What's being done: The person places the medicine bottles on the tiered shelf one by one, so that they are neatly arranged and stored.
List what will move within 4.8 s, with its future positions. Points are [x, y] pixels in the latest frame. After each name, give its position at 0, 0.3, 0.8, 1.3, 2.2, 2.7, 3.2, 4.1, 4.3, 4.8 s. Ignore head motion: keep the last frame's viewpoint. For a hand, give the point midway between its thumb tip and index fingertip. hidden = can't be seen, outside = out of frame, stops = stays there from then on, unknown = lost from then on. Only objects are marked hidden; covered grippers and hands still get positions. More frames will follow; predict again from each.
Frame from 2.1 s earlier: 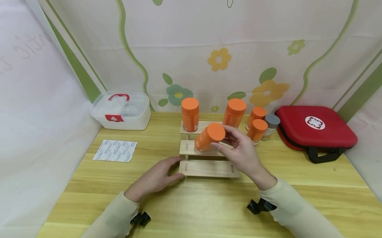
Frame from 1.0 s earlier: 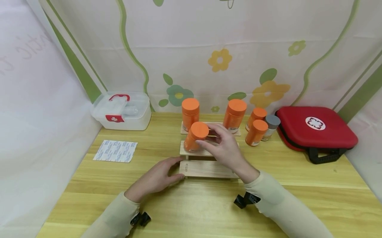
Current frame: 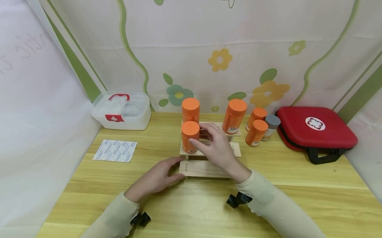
right hand: [192, 134] [192, 134] [194, 135] [206, 139] [231, 144] [247, 144] [265, 138] [265, 130] [264, 130] [259, 128]

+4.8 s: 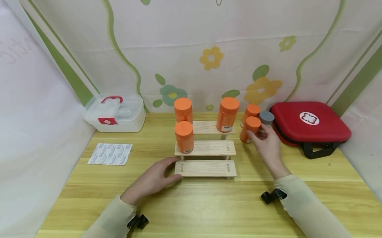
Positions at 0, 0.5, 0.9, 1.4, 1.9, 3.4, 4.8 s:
orange medicine bottle: [249, 129] [249, 129] [249, 129] [250, 129] [254, 131] [250, 136] [230, 136]
right hand: [253, 126] [251, 125] [252, 125] [254, 126] [258, 128] [256, 136] [234, 134]

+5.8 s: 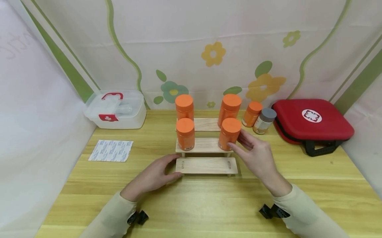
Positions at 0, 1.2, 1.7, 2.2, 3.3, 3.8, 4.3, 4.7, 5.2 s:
right hand: [234, 137] [255, 136] [266, 130] [275, 123] [270, 115] [270, 116] [270, 116] stops

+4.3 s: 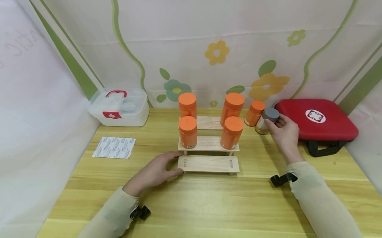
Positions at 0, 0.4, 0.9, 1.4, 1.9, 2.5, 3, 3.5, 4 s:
gray-capped medicine bottle: [267, 120] [267, 121] [268, 122] [270, 124] [271, 127] [273, 133] [271, 141] [265, 148] [252, 153]
right hand: [273, 116] [274, 116] [275, 117] [278, 121] [279, 125] [282, 133] [281, 143] [276, 152] [262, 156]

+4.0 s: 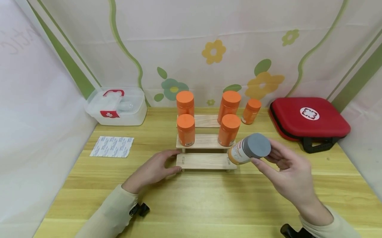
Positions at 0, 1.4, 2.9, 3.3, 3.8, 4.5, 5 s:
gray-capped medicine bottle: [249, 149] [208, 149] [186, 152] stops
right hand: [258, 152] [213, 151] [188, 152] [189, 154] [192, 154] [210, 153] [227, 150]

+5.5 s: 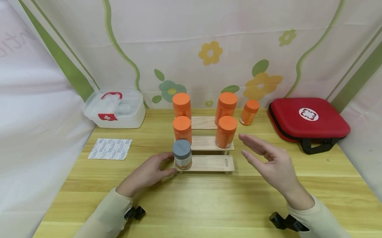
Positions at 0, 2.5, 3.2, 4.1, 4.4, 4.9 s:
right hand: [244, 147] [255, 106] [253, 107] [252, 108] [254, 109] [256, 112]

